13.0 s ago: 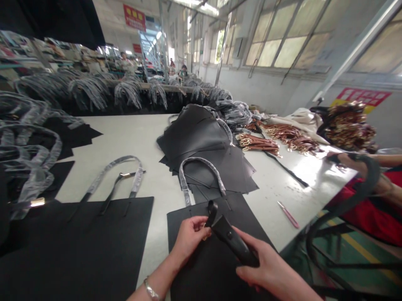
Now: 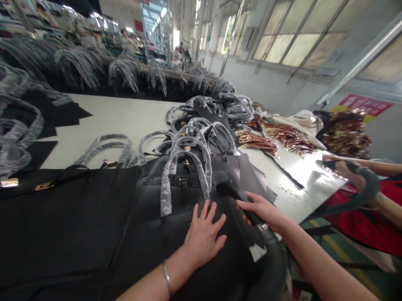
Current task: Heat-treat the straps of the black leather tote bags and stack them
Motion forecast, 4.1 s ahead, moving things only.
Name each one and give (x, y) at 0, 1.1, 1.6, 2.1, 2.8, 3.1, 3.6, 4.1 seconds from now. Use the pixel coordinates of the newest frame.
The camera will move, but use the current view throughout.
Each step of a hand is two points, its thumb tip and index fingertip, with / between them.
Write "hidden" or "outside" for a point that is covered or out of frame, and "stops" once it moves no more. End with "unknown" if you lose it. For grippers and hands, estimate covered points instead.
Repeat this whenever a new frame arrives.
black hot-air nozzle with hose: (245, 207) (246, 188) (276, 199) (293, 276) (237, 226) (242, 224) (232, 240) (223, 235)
left hand: (227, 237)/(226, 216) (221, 234)/(227, 216) (224, 225)/(228, 209) (230, 209)/(229, 196) (216, 228)/(217, 214) (215, 228)/(216, 218) (207, 251)/(213, 239) (210, 257)/(213, 243)
right hand: (237, 201)/(238, 200) (237, 180)/(237, 181) (271, 198)/(266, 190) (294, 278)/(281, 256) (232, 223)/(227, 208) (233, 222)/(228, 211) (227, 240)/(222, 221) (218, 237)/(214, 221)

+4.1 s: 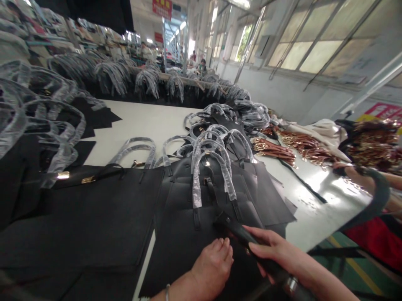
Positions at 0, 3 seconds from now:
black leather tote with wrapped handles: (217, 255) (225, 238)
left hand: (231, 262)/(233, 249) (224, 227)/(222, 232)

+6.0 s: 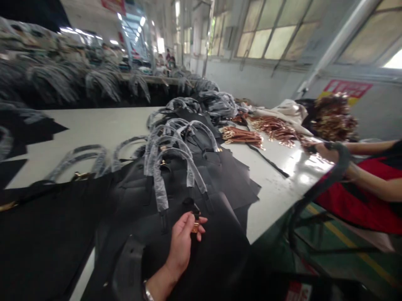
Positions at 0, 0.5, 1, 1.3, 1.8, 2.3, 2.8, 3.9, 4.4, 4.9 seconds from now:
pink thread snips: hidden hidden (244, 231) (209, 216) (206, 213) (210, 209) (205, 218) (275, 195) stops

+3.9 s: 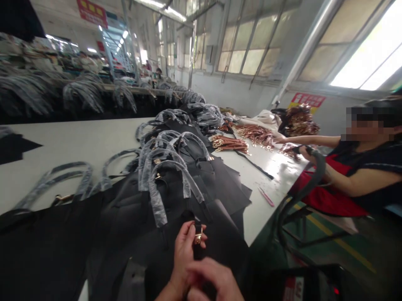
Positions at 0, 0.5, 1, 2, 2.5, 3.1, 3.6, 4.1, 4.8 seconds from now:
black hot-air nozzle with hose: (133, 282) hidden hidden (218, 243) (210, 279) (211, 264) (186, 261) (134, 276) (277, 252)
black leather tote with wrapped handles: (192, 268) (192, 268) (192, 268) (192, 268) (192, 268) (192, 268) (189, 290) (184, 282) (181, 293)
left hand: (195, 226)/(198, 226) (190, 224)/(198, 228) (189, 224)/(197, 228) (195, 237)/(196, 235) (195, 258)/(197, 251) (193, 258)/(197, 256) (151, 267)/(149, 242) (131, 268)/(121, 265) (134, 243)/(133, 245)

